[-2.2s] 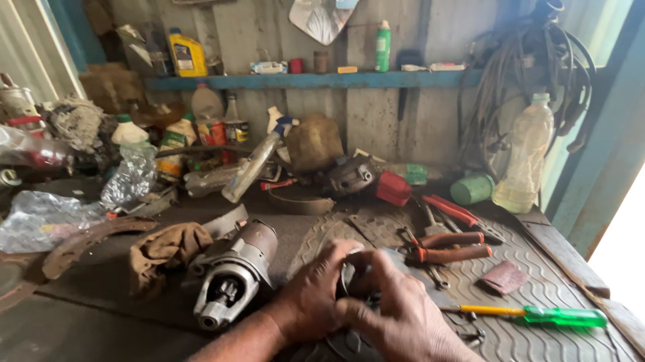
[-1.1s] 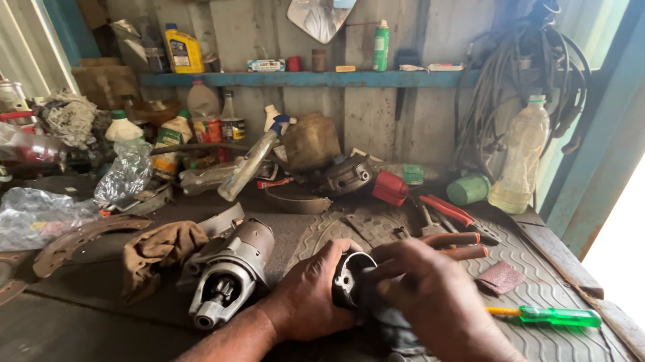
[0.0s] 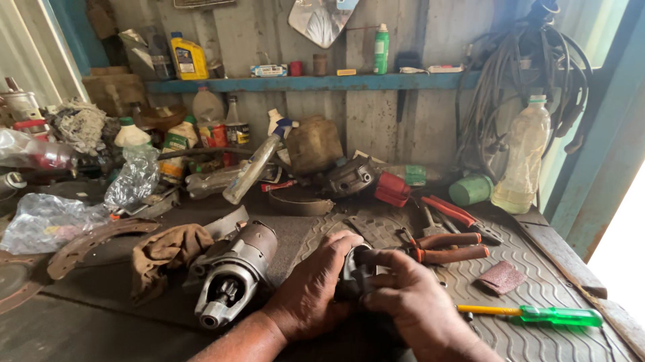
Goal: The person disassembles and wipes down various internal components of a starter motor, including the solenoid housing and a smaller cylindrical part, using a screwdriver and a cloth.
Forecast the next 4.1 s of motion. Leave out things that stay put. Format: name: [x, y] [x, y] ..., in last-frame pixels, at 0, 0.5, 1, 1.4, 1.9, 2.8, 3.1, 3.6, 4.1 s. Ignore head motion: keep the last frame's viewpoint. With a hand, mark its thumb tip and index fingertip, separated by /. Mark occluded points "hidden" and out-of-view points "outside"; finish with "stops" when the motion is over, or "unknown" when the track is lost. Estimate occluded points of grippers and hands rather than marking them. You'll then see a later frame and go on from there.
round metal end cap housing: [355, 269] [351, 262] [353, 269] [356, 275] [346, 262] [359, 279] [359, 278] [355, 275] [345, 258]
dark blue-grey cloth: [371, 282] [411, 292] [399, 269] [452, 268] stops
left hand: [350, 303]/[359, 238] [364, 299]/[350, 231] [365, 310]/[353, 235] [366, 310]/[361, 239] [360, 301]/[342, 218] [372, 313]/[367, 228] [375, 315]/[361, 223] [370, 314]/[360, 223] [361, 292]/[333, 210]
right hand: [369, 297]/[362, 256] [416, 269]/[404, 247] [384, 271]/[391, 251] [356, 279]/[370, 278] [358, 284]/[364, 259] [359, 271]/[366, 269] [359, 276]/[362, 268] [354, 289]/[358, 277] [355, 319]/[347, 260]

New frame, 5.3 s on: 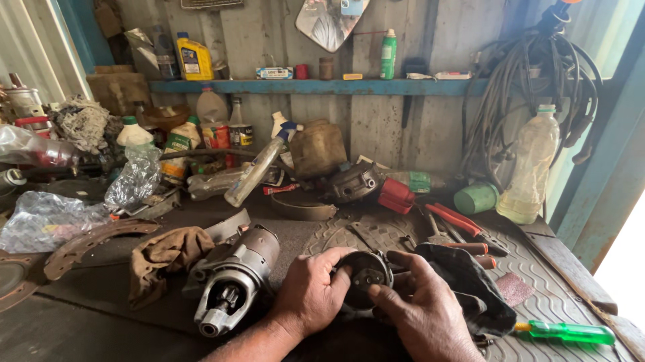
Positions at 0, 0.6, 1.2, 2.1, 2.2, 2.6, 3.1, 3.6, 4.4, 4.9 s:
round metal end cap housing: [363, 280] [366, 283] [369, 274] [342, 280] [344, 281] [346, 277] [347, 283] [350, 289] [342, 290] [343, 289]
dark blue-grey cloth: [467, 282] [467, 282] [467, 282] [439, 262] [434, 270] [468, 266] [469, 266] [399, 280] [414, 297] [418, 296]
left hand: [349, 268]/[355, 253] [351, 274]/[366, 263] [352, 279]/[367, 253] [333, 247]/[346, 240] [336, 250]/[349, 247] [345, 283]/[348, 241] [349, 320]/[354, 250] [355, 334]/[354, 267] [351, 324]/[352, 257] [354, 327]/[351, 259]
right hand: [370, 286]/[383, 255] [378, 282]/[379, 265] [385, 271]/[391, 244] [422, 263]/[428, 254] [437, 271]/[444, 253] [481, 243]/[486, 245] [493, 239]/[485, 228] [404, 272]/[411, 259] outside/[350, 270] outside/[351, 265]

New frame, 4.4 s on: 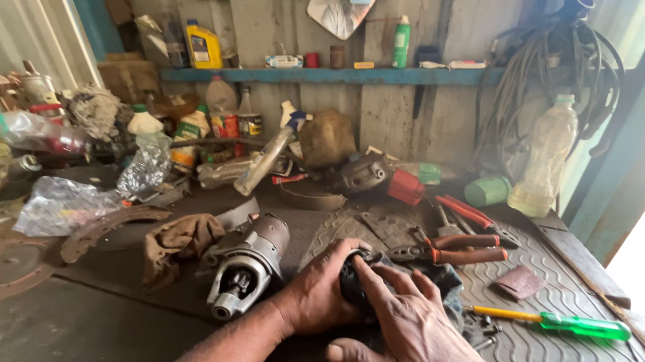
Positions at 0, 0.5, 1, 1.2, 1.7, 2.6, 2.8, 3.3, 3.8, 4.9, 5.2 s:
round metal end cap housing: [355, 278] [355, 276] [356, 275] [356, 276] [365, 274] stops
dark blue-grey cloth: [428, 284] [433, 282] [434, 283] [435, 283] [480, 246] [464, 291] [485, 244] [470, 288] [477, 239] [533, 275] [533, 275]
green-handled screwdriver: [550, 321] [550, 321] [550, 321] [550, 321] [550, 321] [550, 321] [550, 321] [550, 321] hidden [535, 203] [494, 253]
left hand: [363, 310]/[364, 246] [366, 313]/[364, 248] [373, 313]/[364, 248] stops
right hand: [339, 352]/[362, 258] [339, 351]/[364, 253] [335, 340]/[363, 250] [334, 337]/[365, 248] [516, 217]/[516, 209] [479, 291]/[476, 285] [503, 227]/[499, 217] [461, 294]/[457, 280] [482, 239]/[481, 238] [513, 233]/[506, 223] [416, 270]/[411, 262]

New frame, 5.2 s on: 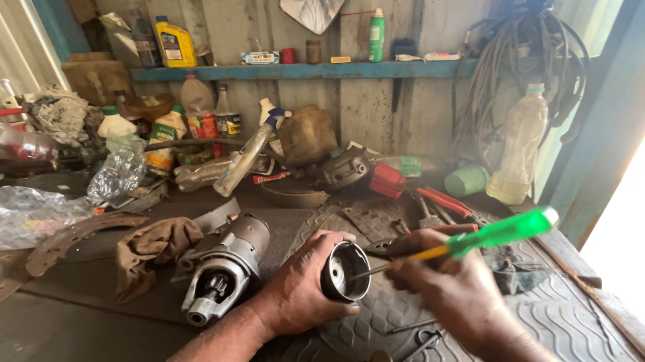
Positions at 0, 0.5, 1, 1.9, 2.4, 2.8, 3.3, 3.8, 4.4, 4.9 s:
green-handled screwdriver: [464, 244] [445, 284] [439, 279] [439, 282] [435, 281] [429, 282] [431, 277] stops
right hand: [393, 264]/[389, 256] [374, 287]/[379, 276] [374, 282]/[374, 270] [375, 289]/[377, 280] [368, 282]/[374, 269] [365, 279]/[368, 270] [367, 278]/[366, 261] [361, 281]/[366, 272] [373, 285]/[370, 269] [368, 285]/[365, 267]

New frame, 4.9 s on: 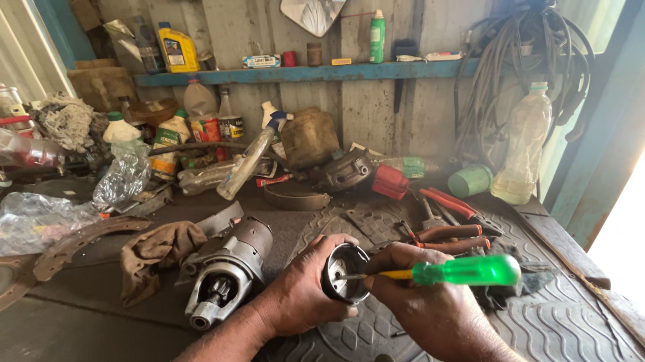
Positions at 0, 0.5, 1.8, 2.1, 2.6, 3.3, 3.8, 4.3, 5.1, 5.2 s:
green-handled screwdriver: [431, 274] [430, 282] [430, 290] [435, 284] [442, 282] [437, 288] [429, 296] [424, 299] [428, 291] [425, 295]
right hand: [368, 285]/[366, 268] [368, 286]/[370, 271] [364, 286]/[371, 271] [365, 282]/[377, 276] [372, 268]/[375, 279] [370, 278]/[375, 270] [366, 289]/[372, 273] [361, 285]/[366, 272] [366, 293]/[358, 278] [372, 296]/[360, 282]

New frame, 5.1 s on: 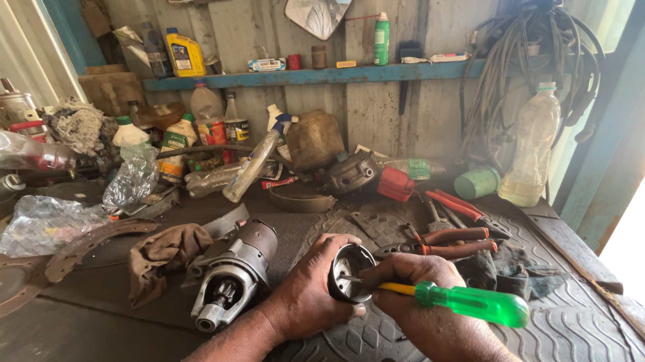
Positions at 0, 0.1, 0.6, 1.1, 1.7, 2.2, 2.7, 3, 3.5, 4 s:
green-handled screwdriver: [433, 295] [431, 299] [537, 220] [425, 320] [481, 240] [432, 279] [437, 263] [437, 262] [450, 263] [438, 266]
left hand: [359, 315]/[358, 242] [358, 315]/[358, 245] [360, 312]/[355, 243] [360, 314]/[353, 243] [355, 314]/[358, 241] [359, 318]/[362, 246] [361, 319]/[365, 258] stops
right hand: [371, 297]/[364, 281] [378, 300]/[365, 285] [453, 233]/[451, 225] [438, 310]/[439, 296] [403, 264]/[407, 256] [369, 283]/[367, 264] [369, 278]/[372, 263] [371, 271]/[373, 259] [379, 273]/[379, 256] [373, 276]/[375, 262]

